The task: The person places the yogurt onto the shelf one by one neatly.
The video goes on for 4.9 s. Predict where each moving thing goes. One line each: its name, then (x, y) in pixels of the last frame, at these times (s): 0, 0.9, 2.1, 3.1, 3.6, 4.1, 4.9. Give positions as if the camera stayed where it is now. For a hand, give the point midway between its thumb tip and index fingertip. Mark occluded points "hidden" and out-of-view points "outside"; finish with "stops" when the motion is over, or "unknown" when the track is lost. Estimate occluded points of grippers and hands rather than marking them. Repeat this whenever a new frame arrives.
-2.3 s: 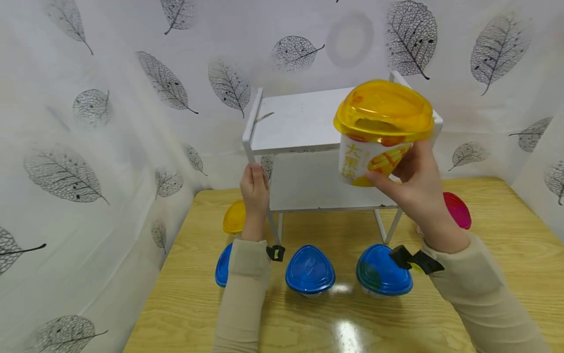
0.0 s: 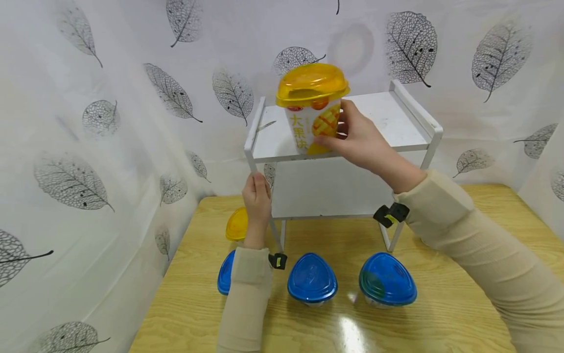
yellow-lidded mango yogurt cup: (313, 109) (308, 106) (280, 109) (269, 111) stops
right hand: (322, 122) (323, 110) (293, 114) (282, 115) (312, 117) (344, 140) (368, 182)

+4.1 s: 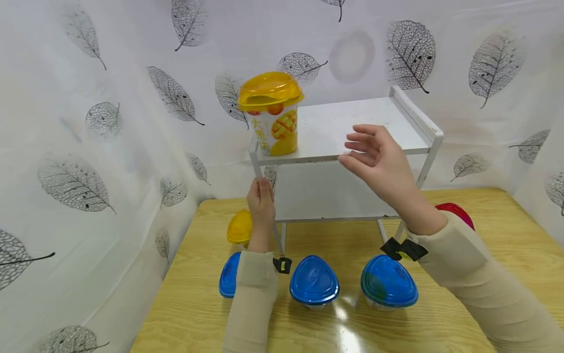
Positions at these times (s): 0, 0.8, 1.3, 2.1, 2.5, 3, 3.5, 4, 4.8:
pink-lidded strawberry yogurt cup: (455, 218) (455, 218) (455, 218) (455, 218) (455, 218) (455, 218) (447, 226) (444, 224) (444, 221)
right hand: (347, 143) (370, 184) (382, 204) (403, 220) (415, 222) (437, 207) (447, 205) (446, 214) (443, 209)

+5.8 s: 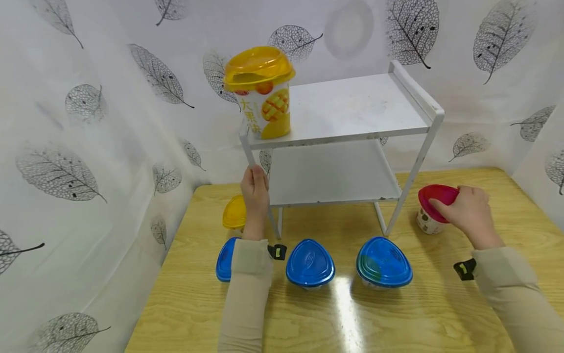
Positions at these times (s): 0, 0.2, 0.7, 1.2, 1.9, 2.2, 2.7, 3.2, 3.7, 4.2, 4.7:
right hand: (445, 197) (444, 195) (455, 187) (445, 194) (443, 193) (451, 188) (441, 196) stops

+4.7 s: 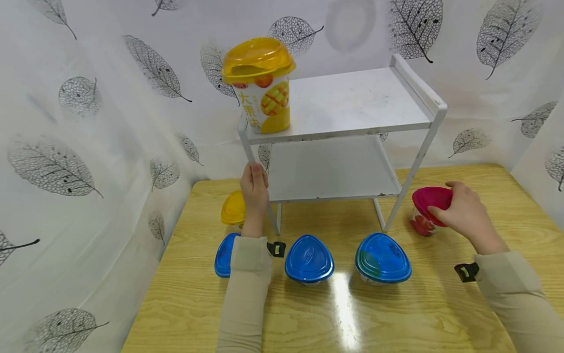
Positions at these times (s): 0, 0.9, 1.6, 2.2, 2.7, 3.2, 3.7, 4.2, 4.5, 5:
right hand: (439, 196) (440, 196) (438, 197) (448, 204) (447, 215) (437, 219) (427, 215) stops

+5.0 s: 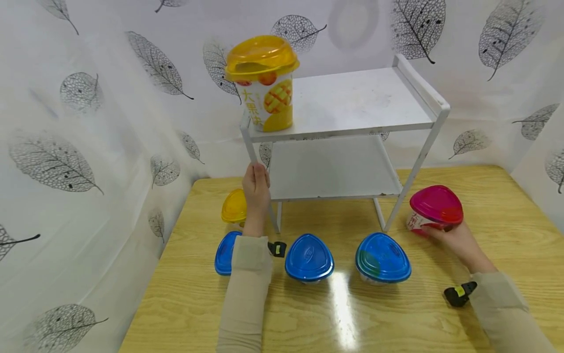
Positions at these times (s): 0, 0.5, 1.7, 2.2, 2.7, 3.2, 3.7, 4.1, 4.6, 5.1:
pink-lidded strawberry yogurt cup: (434, 210) (456, 194) hidden hidden (476, 86) (402, 73) (366, 76) (356, 79) (347, 80) (342, 78)
right hand: (429, 213) (448, 199) unknown

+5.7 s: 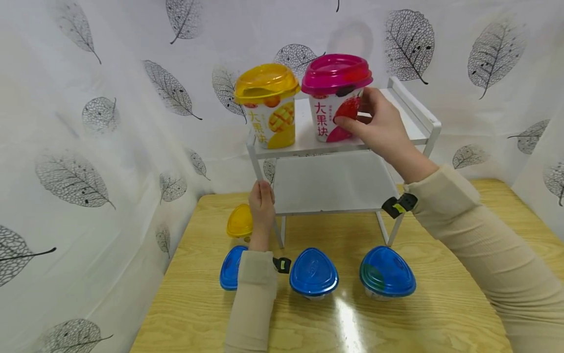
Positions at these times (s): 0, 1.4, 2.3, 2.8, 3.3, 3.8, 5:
right hand: (345, 103) (382, 170) (373, 231) (372, 253) (373, 262) (374, 263) (379, 265)

